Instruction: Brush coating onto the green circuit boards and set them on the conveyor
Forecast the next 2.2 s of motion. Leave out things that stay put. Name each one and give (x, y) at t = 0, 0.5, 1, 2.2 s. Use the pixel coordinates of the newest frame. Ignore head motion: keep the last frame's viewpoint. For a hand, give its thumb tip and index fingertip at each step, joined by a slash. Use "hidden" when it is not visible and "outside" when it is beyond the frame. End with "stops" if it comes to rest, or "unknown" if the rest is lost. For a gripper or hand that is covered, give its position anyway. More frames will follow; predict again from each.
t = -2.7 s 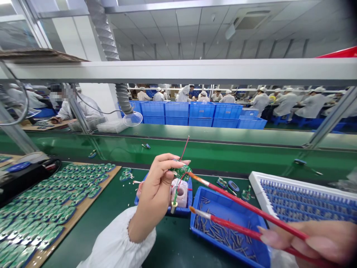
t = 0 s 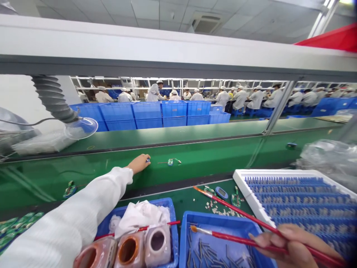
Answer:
pair of red paintbrushes: hidden hidden (148, 217) (136, 247)
green circuit board with wires: (148, 160) (82, 181) hidden (54, 208)
green circuit board with wires: hidden hidden (94, 189) (62, 184)
left hand: (152, 159)/(151, 156) (95, 164)/(96, 165) (105, 178)/(104, 175) (61, 184)/(80, 177)

